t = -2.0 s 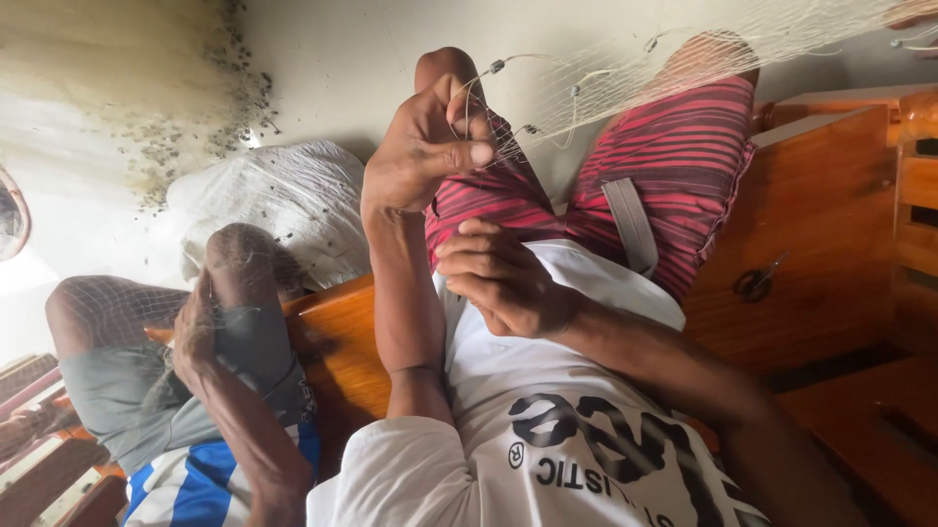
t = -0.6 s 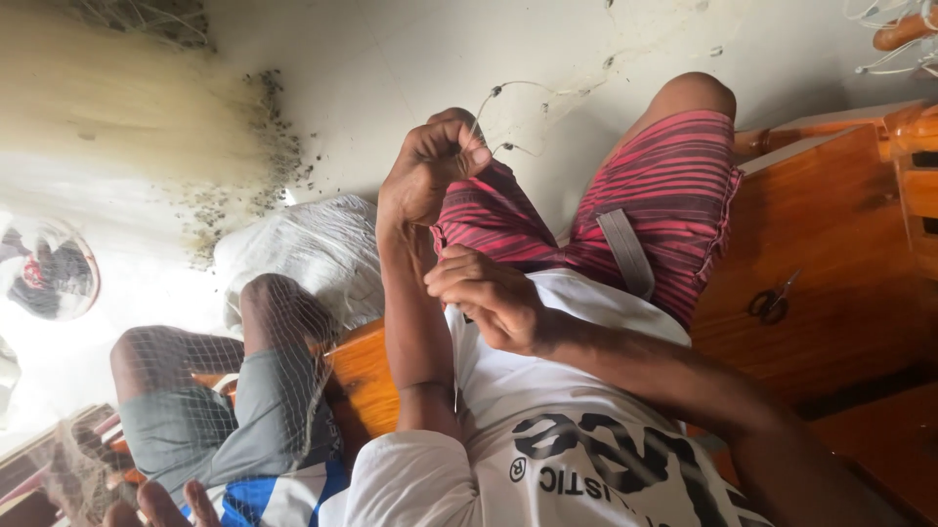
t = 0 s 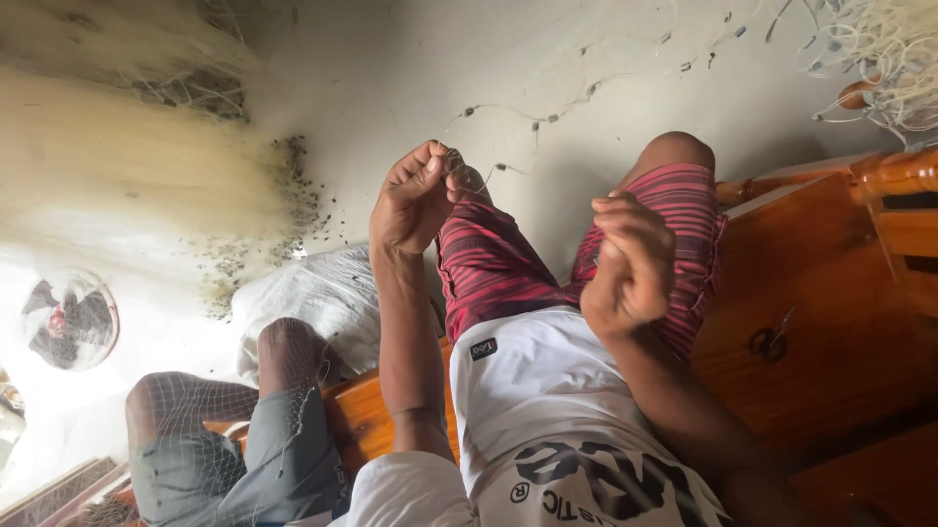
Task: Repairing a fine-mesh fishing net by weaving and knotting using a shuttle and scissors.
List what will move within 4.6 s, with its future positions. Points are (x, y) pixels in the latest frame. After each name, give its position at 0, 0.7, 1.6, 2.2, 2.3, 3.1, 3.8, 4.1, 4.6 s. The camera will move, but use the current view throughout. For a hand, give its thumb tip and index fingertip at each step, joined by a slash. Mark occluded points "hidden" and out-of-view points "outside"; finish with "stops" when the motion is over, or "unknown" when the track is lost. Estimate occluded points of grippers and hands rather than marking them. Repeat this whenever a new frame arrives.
fine-mesh fishing net with weighted line: (536, 129) (539, 166) (527, 136) (536, 165) (545, 173) (556, 186) stops
small dark netting shuttle: hidden hidden (553, 255) (581, 255) (582, 266) (567, 243) (548, 215) (535, 222) (522, 223)
left hand: (441, 161)/(449, 166) (461, 208)/(448, 205) (461, 188)/(444, 181) (466, 212)/(448, 209) (477, 215)/(455, 214) (491, 224)/(465, 224) (479, 223)/(471, 221) (486, 227)/(480, 224) (484, 235)/(479, 233)
right hand: (611, 243)/(608, 231) (549, 271)/(542, 283) (551, 259)/(541, 246) (565, 252)/(564, 243) (562, 263)/(568, 260) (578, 260)/(586, 266) (563, 208)/(537, 210) (534, 212)/(528, 217) (475, 255)/(469, 263)

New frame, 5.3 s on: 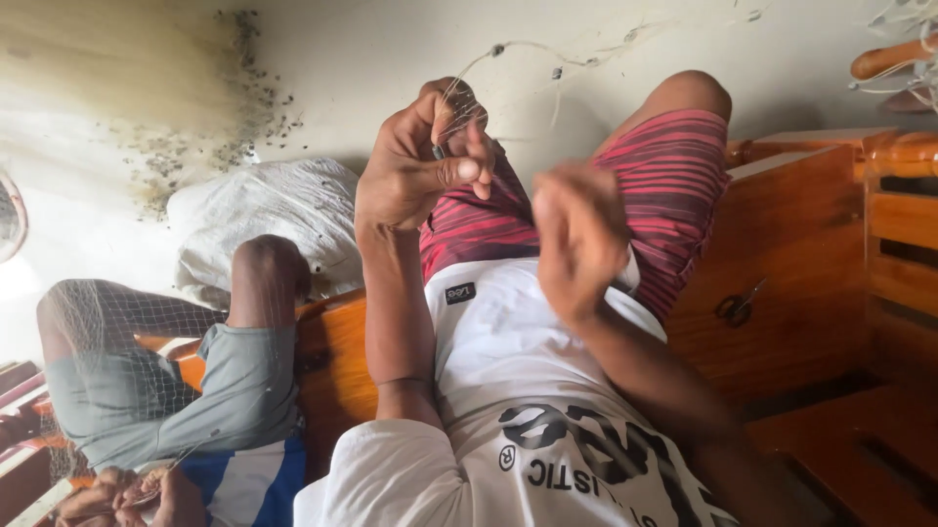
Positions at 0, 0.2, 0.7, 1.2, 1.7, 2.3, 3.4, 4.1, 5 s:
fine-mesh fishing net with weighted line: (555, 79) (561, 87) (581, 97) (573, 82) (567, 95) (563, 113) (559, 101) (565, 117) (574, 116)
small dark netting shuttle: (512, 156) (505, 156) (479, 273) (554, 209) hidden hidden hidden hidden (542, 187)
left hand: (483, 172)/(438, 146) (489, 178)/(449, 154) (489, 144)/(475, 135) (494, 140)/(470, 137) (489, 152)/(458, 144) (493, 171)/(466, 158) (472, 175)/(452, 155) (489, 179)/(457, 156) (497, 187)/(449, 168)
right hand: (541, 207)/(527, 198) (523, 162)/(506, 148) (461, 279)/(457, 281) (530, 199)/(537, 175) (508, 230)/(505, 221) (514, 247)/(496, 254) (530, 259)/(519, 265) (533, 289)/(520, 288) (516, 176)/(519, 168)

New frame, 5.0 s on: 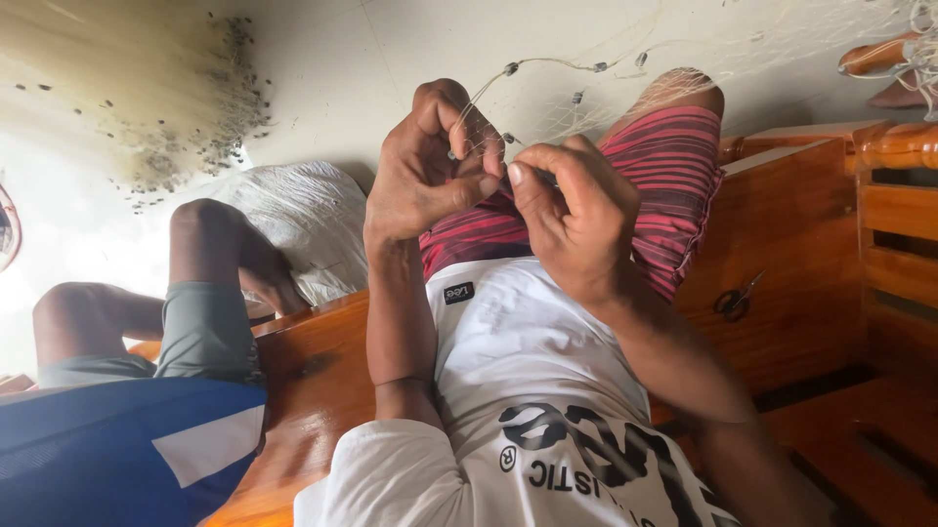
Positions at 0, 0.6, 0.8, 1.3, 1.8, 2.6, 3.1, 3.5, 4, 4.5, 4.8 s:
fine-mesh fishing net with weighted line: (577, 105) (578, 100) (576, 102) (578, 101) (590, 98) (589, 103) (618, 101) (607, 107) (617, 100) (609, 99) (621, 97)
small dark netting shuttle: (545, 176) (554, 179) (553, 179) (554, 203) (546, 194) (533, 178) (561, 203) (568, 184) (577, 163) (580, 159) (586, 154)
left hand: (499, 177)/(453, 157) (481, 223)/(456, 159) (501, 171)/(456, 153) (497, 166)/(453, 149) (497, 170)/(459, 150) (514, 186)/(473, 161) (534, 171)/(502, 144) (530, 173)/(494, 149) (525, 173)/(495, 147) (526, 167)/(502, 135) (541, 165)/(516, 129)
right hand: (520, 164)/(522, 157) (513, 158)/(516, 166) (512, 159)/(514, 161) (555, 206)/(549, 172) (557, 167)/(550, 163) (553, 181)/(559, 172) (561, 204)/(563, 189) (601, 205)/(592, 204) (600, 161)/(586, 152) (591, 164)/(593, 148) (595, 160)/(600, 147)

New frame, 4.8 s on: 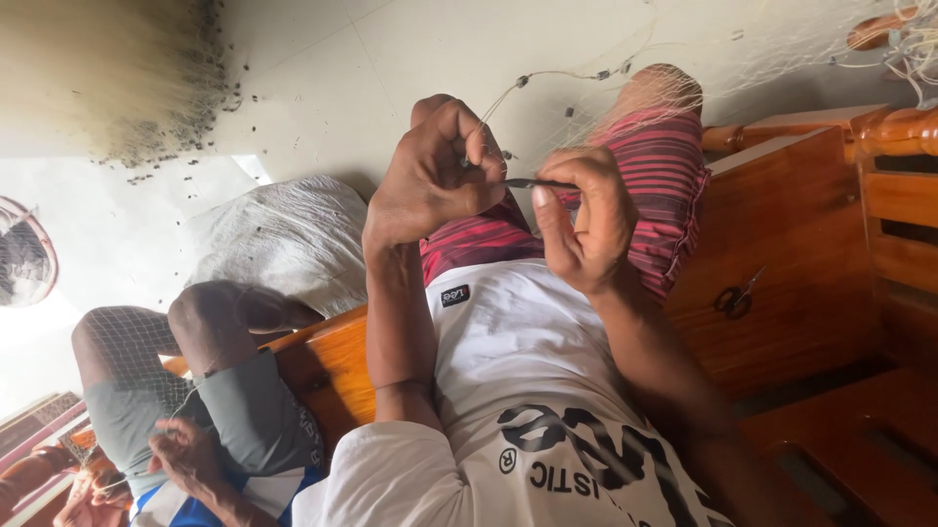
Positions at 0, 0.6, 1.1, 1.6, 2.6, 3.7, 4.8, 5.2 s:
fine-mesh fishing net with weighted line: (572, 123) (571, 128) (573, 110) (576, 75) (543, 98) (537, 112) (564, 152) (570, 144)
small dark netting shuttle: (536, 183) (527, 188) (517, 176) (712, 242) (549, 196) (578, 223) (580, 217) (559, 192)
left hand: (502, 191)/(471, 161) (500, 197)/(471, 169) (520, 182)/(501, 157) (509, 145)/(486, 133) (476, 158)/(441, 160) (469, 174)/(436, 176) (495, 211)/(463, 196) (498, 216)/(474, 196)
right hand: (545, 189)/(550, 175) (554, 189)/(555, 181) (533, 200)/(533, 151) (714, 257)/(720, 234) (532, 190)/(529, 189) (547, 214)/(546, 210) (548, 227)/(546, 212) (522, 188)/(521, 201)

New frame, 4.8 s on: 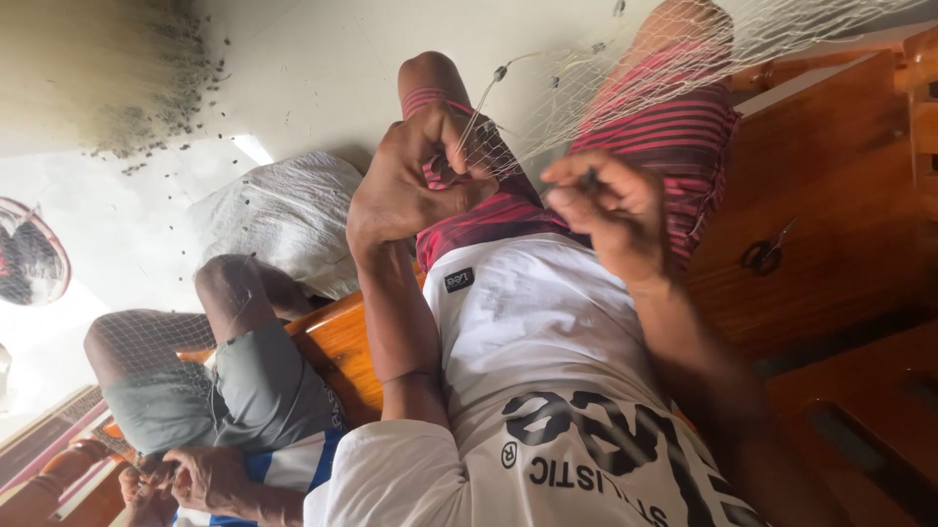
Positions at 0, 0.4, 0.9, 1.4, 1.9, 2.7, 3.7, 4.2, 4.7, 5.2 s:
fine-mesh fishing net with weighted line: (569, 108) (575, 99) (576, 89) (586, 89) (586, 90) (589, 106) (588, 110) (592, 114) stops
small dark netting shuttle: (589, 181) (565, 155) (575, 178) (560, 165) (551, 168) (595, 181) (572, 183) (622, 198) (640, 172) (650, 165)
right hand: (554, 195)/(551, 179) (522, 154)/(522, 169) (531, 185)/(532, 178) (515, 171)/(514, 170) (518, 175)/(517, 176) (561, 197)/(551, 187) (540, 194)/(538, 199) (579, 199)/(581, 182) (601, 193)/(582, 183) (607, 184)/(591, 189)

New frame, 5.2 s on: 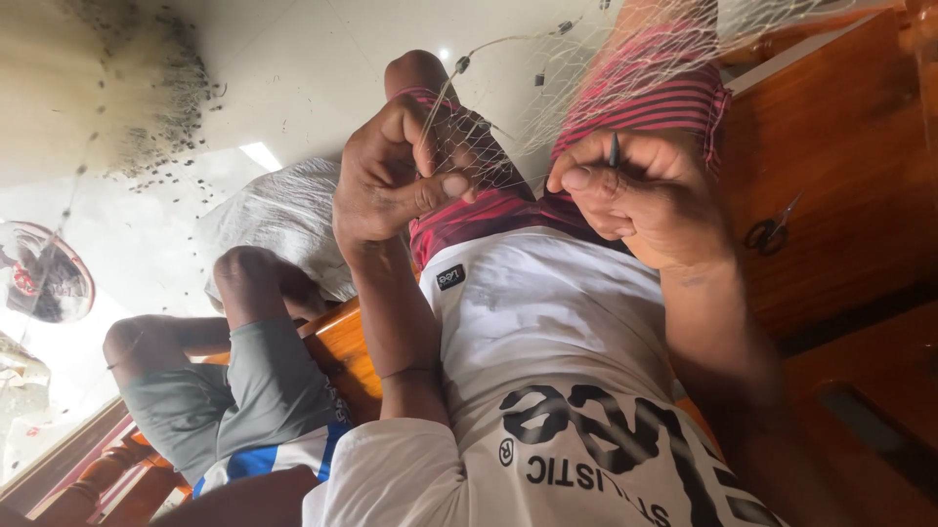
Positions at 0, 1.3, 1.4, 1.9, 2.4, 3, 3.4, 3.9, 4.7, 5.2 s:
fine-mesh fishing net with weighted line: (557, 105) (563, 108) (563, 108) (552, 111) (534, 81) (510, 108) (506, 84) (500, 62) (488, 79) (475, 80)
small dark netting shuttle: (614, 154) (601, 142) (602, 143) (600, 151) hidden hidden hidden (606, 204) hidden hidden
left hand: (469, 181)/(425, 172) (462, 197)/(423, 181) (461, 199)/(422, 186) (450, 202)/(411, 187) (444, 152)/(410, 151) (425, 183)/(401, 165) (428, 147)/(447, 120) (411, 135)/(418, 127) (422, 174)/(395, 147) (428, 190)/(390, 166)
right hand: (572, 176)/(558, 182) (556, 160)/(553, 170) (556, 158)/(565, 184) (554, 165)/(577, 192) (492, 248)/(480, 238) (467, 233)/(450, 237) (469, 231)/(444, 230) (559, 195)/(547, 187) (495, 235)/(491, 222) (453, 163)/(452, 152)

